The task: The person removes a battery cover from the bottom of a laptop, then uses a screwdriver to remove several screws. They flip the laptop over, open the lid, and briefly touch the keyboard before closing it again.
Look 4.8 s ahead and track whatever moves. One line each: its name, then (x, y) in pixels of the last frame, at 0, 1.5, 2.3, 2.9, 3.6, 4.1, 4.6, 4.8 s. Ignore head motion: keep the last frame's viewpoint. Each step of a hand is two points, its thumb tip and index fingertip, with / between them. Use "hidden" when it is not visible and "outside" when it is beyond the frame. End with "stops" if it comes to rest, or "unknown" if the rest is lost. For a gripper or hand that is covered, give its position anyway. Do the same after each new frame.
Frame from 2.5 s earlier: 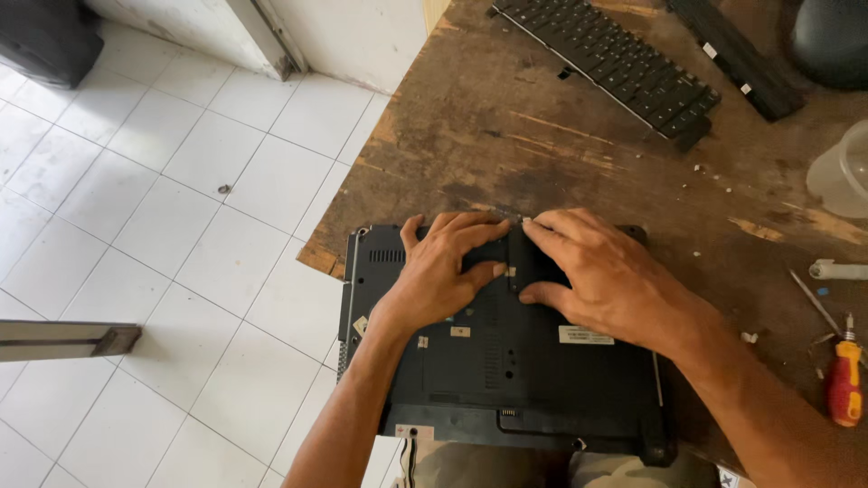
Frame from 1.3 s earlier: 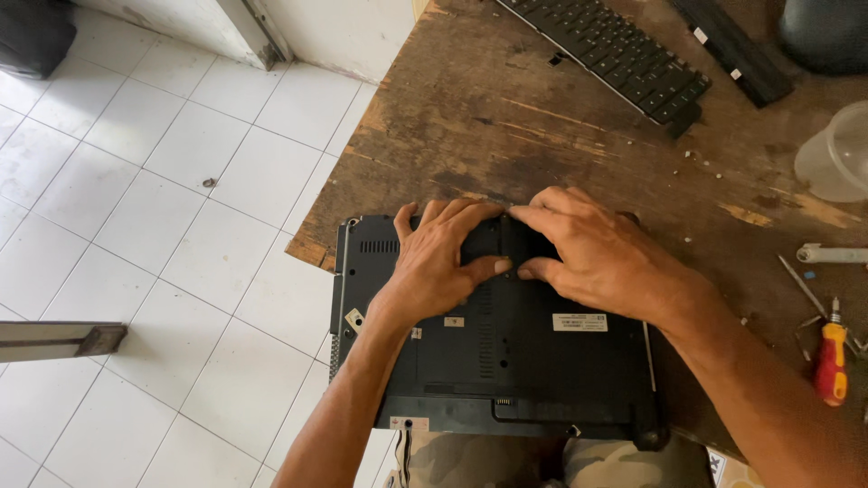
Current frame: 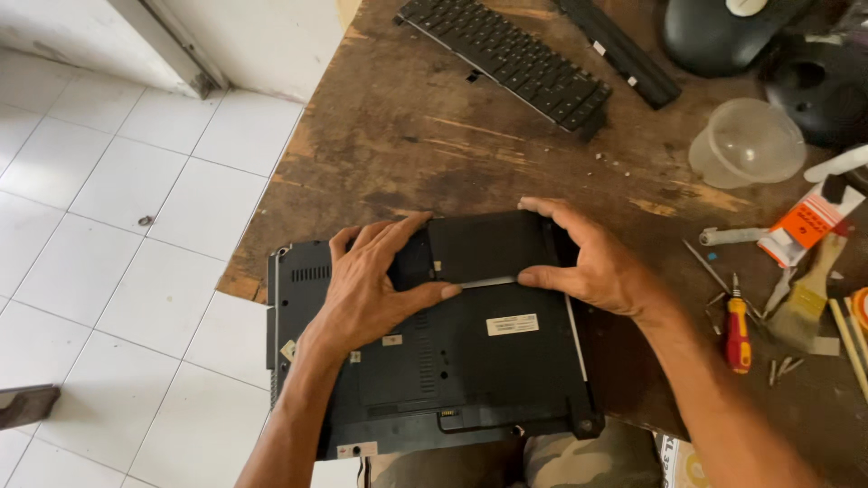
black plastic laptop cover panel: (491, 247) (465, 260) (471, 259) (468, 258) (470, 262) (485, 197) (582, 207) (603, 219)
left hand: (451, 287)/(424, 213) (426, 262)/(425, 217) (430, 278)/(427, 222) (442, 277)/(427, 222) (437, 269)/(430, 222) (414, 240)/(403, 197) (537, 187)/(521, 134) (562, 193)/(557, 156)
right hand: (516, 285)/(523, 204) (453, 294)/(441, 220) (467, 295)/(447, 224) (468, 298)/(443, 226) (467, 297)/(447, 224) (477, 218)/(459, 177) (614, 186)/(578, 164) (618, 187)/(578, 172)

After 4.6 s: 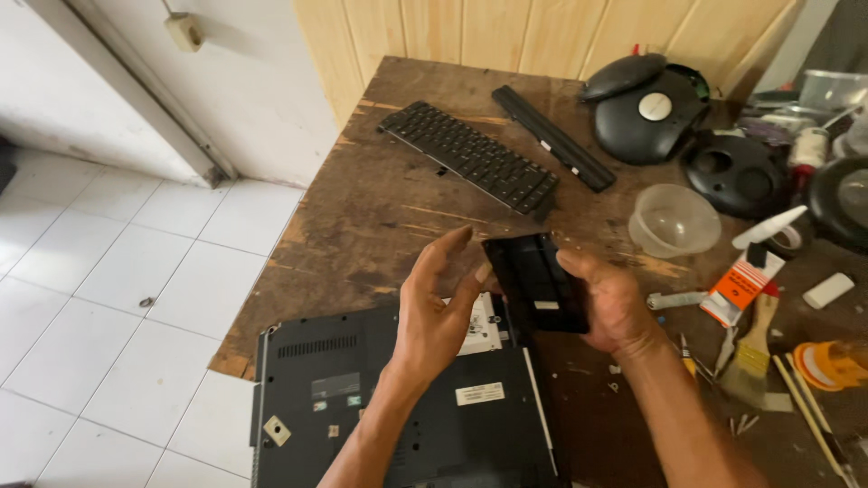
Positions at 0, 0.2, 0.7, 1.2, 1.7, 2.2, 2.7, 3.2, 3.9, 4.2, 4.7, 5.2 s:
black plastic laptop cover panel: (534, 282) (547, 293) (538, 289) (544, 290) (544, 293) (546, 296) (533, 279) (480, 269) (456, 293) (459, 299) (451, 301) (449, 320)
left hand: (483, 269)/(469, 227) (510, 272)/(505, 241) (513, 264)/(504, 233) (534, 276)/(528, 249) (538, 278)/(535, 250) (544, 283)/(540, 254) (510, 267)/(507, 245) (443, 271)/(435, 253) (391, 293)/(400, 276) (385, 309)/(388, 275) (417, 338)/(383, 275) (429, 349)/(399, 283)
right hand: (556, 264)/(529, 245) (562, 264)/(531, 251) (563, 258)/(553, 228) (570, 249)/(567, 233) (573, 247)/(568, 238) (570, 253)/(568, 242) (557, 299)/(548, 266) (536, 336)/(525, 285) (526, 277)/(514, 282) (509, 302)/(515, 267) (492, 307)/(498, 265) (514, 305)/(517, 283)

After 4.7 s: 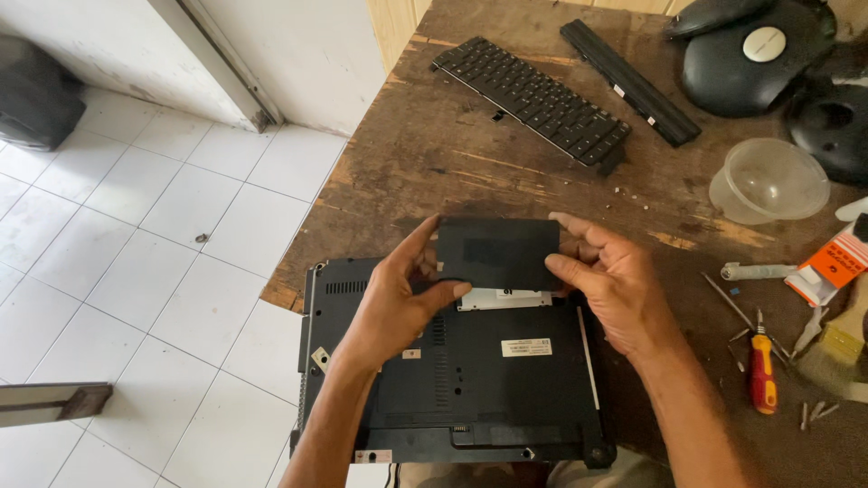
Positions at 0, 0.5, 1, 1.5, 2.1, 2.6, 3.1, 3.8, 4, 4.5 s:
black plastic laptop cover panel: (498, 253) (496, 272) (508, 278) (511, 278) (513, 276) (507, 269) stops
red and yellow screwdriver: (762, 370) (762, 370) (762, 370) (762, 370) (762, 370) (760, 368) (562, 301) (467, 303) (466, 304) hidden
small metal screwdriver bit: (759, 316) (759, 316) (759, 316) (759, 316) (759, 316) (750, 313) (511, 298) hidden hidden hidden
left hand: (464, 285)/(431, 219) (476, 298)/(447, 228) (490, 307)/(465, 243) (464, 295)/(467, 259) (460, 295)/(460, 250) (467, 268)/(468, 248) (455, 272)/(460, 246) (457, 271)/(463, 249) (457, 273)/(463, 249) (431, 274)/(425, 278)
right hand: (546, 260)/(555, 216) (567, 262)/(572, 238) (569, 263)/(567, 243) (570, 266)/(572, 244) (581, 276)/(585, 249) (744, 382)/(774, 361) (569, 313)/(562, 303) (477, 305)/(468, 310) (477, 303)/(469, 306) (462, 281)/(452, 294)

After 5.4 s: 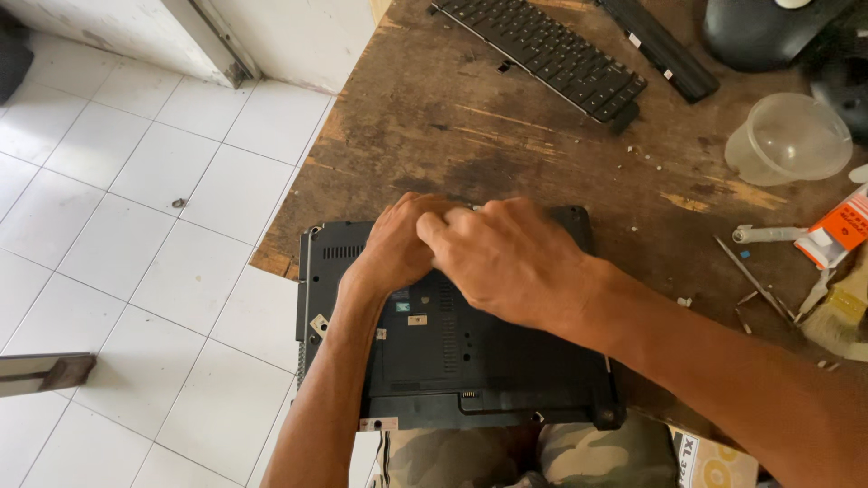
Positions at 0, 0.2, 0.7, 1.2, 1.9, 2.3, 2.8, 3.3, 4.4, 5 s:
red and yellow screwdriver: hidden hidden hidden hidden (551, 238) (557, 245) (555, 256) (543, 245) (482, 254) (622, 325)
small metal screwdriver bit: hidden hidden hidden hidden (489, 245) (497, 244) (498, 248) (478, 242) (457, 264) (557, 305)
left hand: (452, 247)/(452, 234) (454, 245)/(445, 240) (454, 235)/(455, 231) (462, 228)/(463, 218) (459, 246)/(465, 218) (497, 257)/(498, 235) (497, 253)/(491, 239) (453, 259)/(449, 231) (447, 271)/(470, 249) (557, 294)/(546, 318)
right hand: (454, 249)/(446, 240) (478, 251)/(455, 251) (466, 248)/(460, 244) (456, 252)/(470, 239) (540, 228)/(539, 230) (551, 236)/(544, 233) (546, 255)/(545, 244) (532, 253)/(534, 240) (477, 262)/(468, 254) (603, 330)/(586, 310)

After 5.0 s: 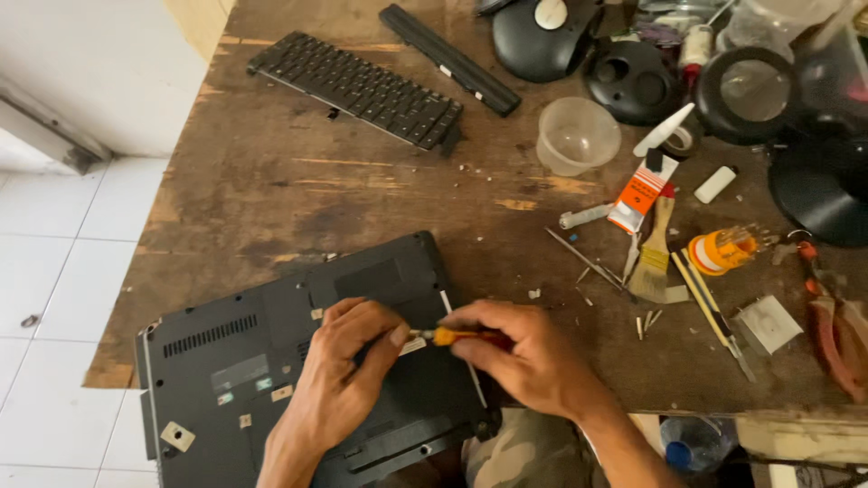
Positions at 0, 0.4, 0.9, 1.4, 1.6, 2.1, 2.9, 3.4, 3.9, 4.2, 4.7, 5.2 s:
red and yellow screwdriver: (464, 338) (609, 302) (597, 297) (527, 325) (516, 326) (604, 339) (663, 334) (642, 285) (624, 257) (654, 257) (646, 276) (622, 285)
small metal screwdriver bit: (414, 332) (435, 323) (461, 312) (487, 301) (478, 304) (530, 293) stops
left hand: (402, 325)/(400, 350) (500, 280)/(500, 281) (570, 305)/(572, 285) (480, 302)/(479, 295) (469, 307)/(473, 301) (494, 299)/(494, 282) (476, 281)/(468, 243) (456, 285)/(445, 250) stops
right hand: (455, 345)/(440, 330) (586, 307)/(598, 289) (568, 295)/(566, 297) (508, 330)/(502, 305) (494, 332)/(488, 310) (587, 343)/(589, 315) (638, 327)/(642, 310) (623, 279)/(634, 268) (619, 266)/(619, 253) (621, 261)/(629, 245) (630, 279)/(631, 265) (599, 290)/(590, 272)

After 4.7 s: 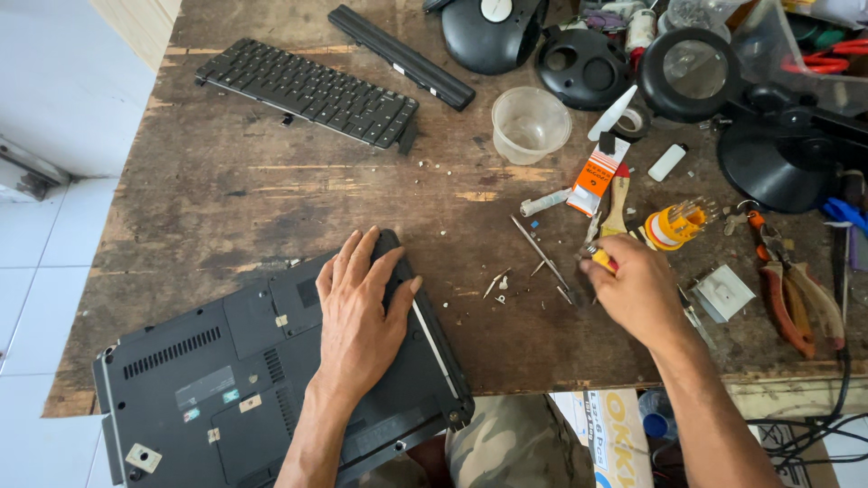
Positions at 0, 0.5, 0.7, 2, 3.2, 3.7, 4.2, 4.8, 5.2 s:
red and yellow screwdriver: (604, 260) (580, 270) (564, 270) (484, 284) (399, 322) (295, 311) (271, 331) hidden hidden
small metal screwdriver bit: hidden hidden hidden (432, 287) (356, 308) (257, 330) hidden hidden hidden
left hand: (419, 280)/(404, 253) (418, 282)/(404, 254) (420, 283)/(406, 255) (425, 302)/(418, 284) (343, 313)/(351, 309) (242, 318)/(237, 286) (241, 319)/(239, 287) (240, 318)/(242, 291) (271, 290)/(284, 281)
right hand: (589, 264)/(589, 250) (559, 277)/(550, 260) (554, 281)/(558, 271) (449, 289)/(450, 277) (378, 327)/(364, 300) (300, 314)/(286, 317) (280, 326)/(274, 336) (233, 323)/(232, 323) (242, 317)/(268, 300)

